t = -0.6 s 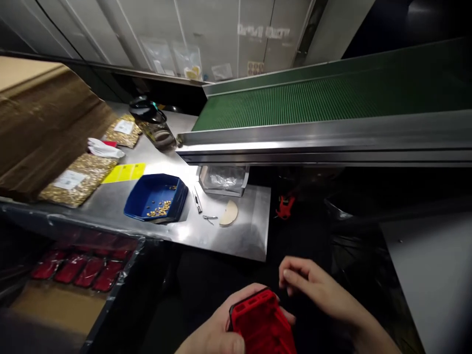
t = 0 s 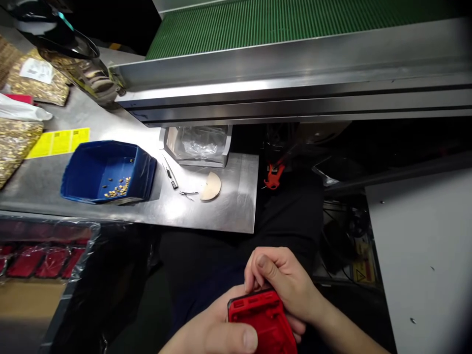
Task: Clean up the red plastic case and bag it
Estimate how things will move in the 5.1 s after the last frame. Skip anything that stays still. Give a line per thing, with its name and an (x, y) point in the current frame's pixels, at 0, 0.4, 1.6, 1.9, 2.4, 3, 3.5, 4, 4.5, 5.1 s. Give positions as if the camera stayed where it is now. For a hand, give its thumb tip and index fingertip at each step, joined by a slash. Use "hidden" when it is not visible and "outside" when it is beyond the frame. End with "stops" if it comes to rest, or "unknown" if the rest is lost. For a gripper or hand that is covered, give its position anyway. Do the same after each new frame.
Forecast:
red plastic case with black trim: (262, 325) (264, 312) (265, 297) (269, 300) (267, 302) (265, 300) (270, 305) (257, 293) (239, 299) (236, 302)
left hand: (259, 343)/(300, 329) (272, 335)/(297, 332) (272, 313)/(292, 305) (276, 312)/(295, 304) (269, 308)/(290, 294) (266, 304)/(286, 288) (276, 311)/(292, 313) (251, 292)/(273, 277) (229, 321)/(253, 271) (212, 322)/(240, 258)
right hand: (255, 257)/(260, 291) (263, 252)/(264, 285) (271, 243)/(272, 274) (287, 251)/(286, 284) (300, 284)/(271, 278) (286, 250)/(276, 254) (271, 276)/(275, 285) (255, 230)/(252, 237) (212, 251)/(202, 257) (187, 202)/(187, 194)

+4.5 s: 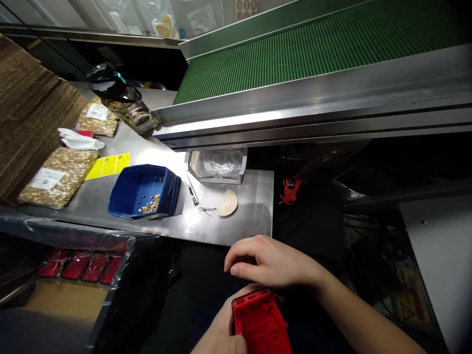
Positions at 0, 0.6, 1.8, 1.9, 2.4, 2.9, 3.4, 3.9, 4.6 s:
red plastic case with black trim: (261, 325) (258, 328) (259, 314) (261, 316) (263, 316) (269, 319) stops
metal nail clippers: (207, 209) (207, 209) (265, 305) (266, 305) (264, 302) (269, 297) (272, 237) (277, 253) (258, 290)
left hand: (252, 348)/(274, 294) (236, 347)/(260, 278) (255, 330)/(272, 274) (261, 332)/(272, 275) (273, 337)/(275, 274) (269, 325)/(274, 272) (259, 313)/(269, 272) (258, 308)/(268, 271) (261, 309)/(272, 272)
right hand: (234, 271)/(224, 276) (208, 217)/(208, 209) (274, 311)/(266, 300) (275, 307)/(266, 299) (274, 303)/(263, 296) (278, 296)/(270, 293) (275, 243)/(274, 238) (279, 261)/(275, 252) (266, 292)/(255, 288)

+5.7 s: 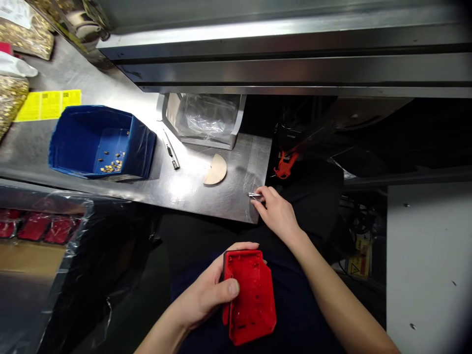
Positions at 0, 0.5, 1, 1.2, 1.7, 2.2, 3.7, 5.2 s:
red plastic case with black trim: (249, 296) (241, 270) (239, 254) (237, 260) (235, 258) (243, 257) (241, 259) (238, 251)
metal nail clippers: (255, 197) (282, 232) (283, 256) (277, 262) (274, 261) (272, 248) (240, 205) (240, 205)
left hand: (238, 285)/(255, 247) (220, 244)/(236, 230) (225, 246)/(226, 221) (217, 240)/(227, 226) (210, 229)/(223, 222) (233, 246)/(241, 229) (229, 257)/(242, 230) (224, 224)/(242, 225)
right hand: (256, 200)/(257, 196) (268, 241)/(266, 236) (263, 262)/(260, 266) (261, 268)/(258, 274) (255, 265)/(258, 275) (254, 249)/(260, 263) (245, 263)/(243, 272) (239, 272)/(240, 273)

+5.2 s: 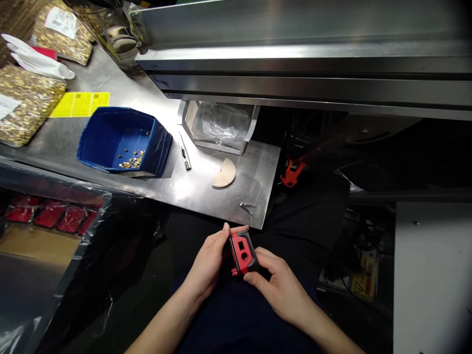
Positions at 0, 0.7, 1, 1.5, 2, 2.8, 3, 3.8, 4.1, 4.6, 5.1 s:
red plastic case with black trim: (243, 253) (249, 253) (249, 255) (246, 257) (249, 257) (250, 256) (250, 255) (239, 244) (246, 252) (243, 240) (243, 251)
left hand: (231, 225)/(247, 228) (242, 229)/(256, 228) (248, 235)/(256, 221) (242, 227)/(255, 225) (254, 276)/(249, 224) (253, 274)/(250, 225) (253, 273)/(250, 225) (233, 222)/(240, 217) (242, 243)/(247, 221) (250, 260)/(254, 229) (239, 249)/(253, 233)
right hand: (243, 274)/(243, 275) (247, 257)/(243, 257) (247, 245)/(239, 238) (243, 253)/(239, 250) (248, 247)/(246, 260) (251, 241)/(256, 263) (248, 244)/(255, 263) (239, 270)/(238, 265) (249, 251)/(248, 260) (250, 262)/(249, 268) (243, 266)/(243, 272)

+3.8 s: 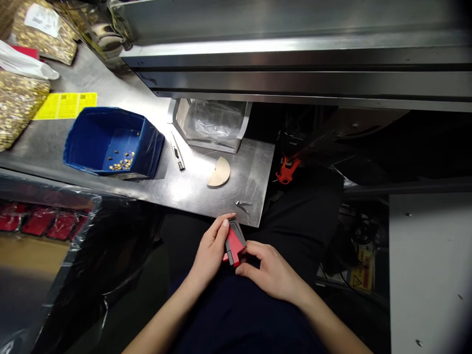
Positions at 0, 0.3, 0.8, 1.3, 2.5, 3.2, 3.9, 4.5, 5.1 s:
red plastic case with black trim: (235, 243) (242, 250) (238, 238) (238, 250) (199, 305) (202, 306) (217, 313) stops
metal nail clippers: (243, 206) (243, 206) (243, 206) (243, 206) (258, 264) (262, 253) (264, 286) (258, 296) (256, 294)
left hand: (229, 221)/(236, 215) (237, 242)/(243, 219) (245, 259)/(249, 227) (234, 248)/(248, 231) (200, 253)/(248, 285) (204, 256)/(252, 284) (205, 286)/(257, 303) (208, 286)/(257, 306) (209, 282)/(254, 301)
right hand: (236, 269)/(234, 264) (245, 249)/(244, 258) (245, 260)/(245, 266) (238, 264)/(239, 271) (259, 276)/(249, 262) (261, 266)/(257, 258) (270, 301)/(256, 290) (271, 308)/(255, 300) (274, 303)/(258, 306)

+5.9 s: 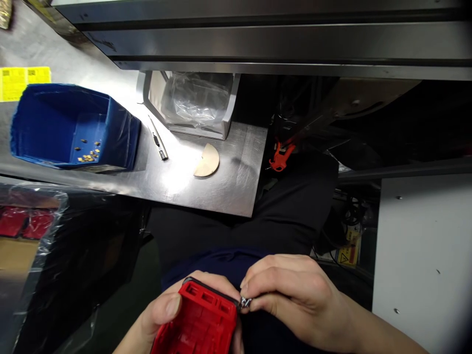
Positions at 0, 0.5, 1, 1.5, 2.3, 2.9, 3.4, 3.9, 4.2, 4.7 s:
red plastic case with black trim: (199, 321) (197, 324) (200, 322) (205, 294) (191, 274) (175, 253) (200, 240) (195, 281) (198, 261) (198, 258)
metal nail clippers: (246, 302) (246, 300) (251, 303) (241, 188) (237, 178) (234, 171) stops
beige half-round sponge: (207, 161) (207, 161) (207, 161) (207, 161) (201, 165) (218, 216) (237, 221) (244, 228) (239, 253) (223, 259)
left hand: (178, 299)/(240, 306) (177, 303)/(241, 306) (190, 291)/(244, 307) (185, 252)/(222, 240) (159, 241)/(199, 228) (164, 232)/(172, 230) (164, 232)/(194, 223) (178, 248)/(204, 234) (179, 236)/(200, 226) (184, 235)/(200, 227)
right hand: (251, 314)/(242, 304) (251, 310)/(243, 305) (258, 299)/(256, 305) (237, 190)/(235, 187) (214, 182)/(195, 170) (201, 231)/(199, 216) (219, 224)/(214, 221) (231, 247)/(229, 231) (239, 265)/(233, 257) (231, 262)/(224, 258)

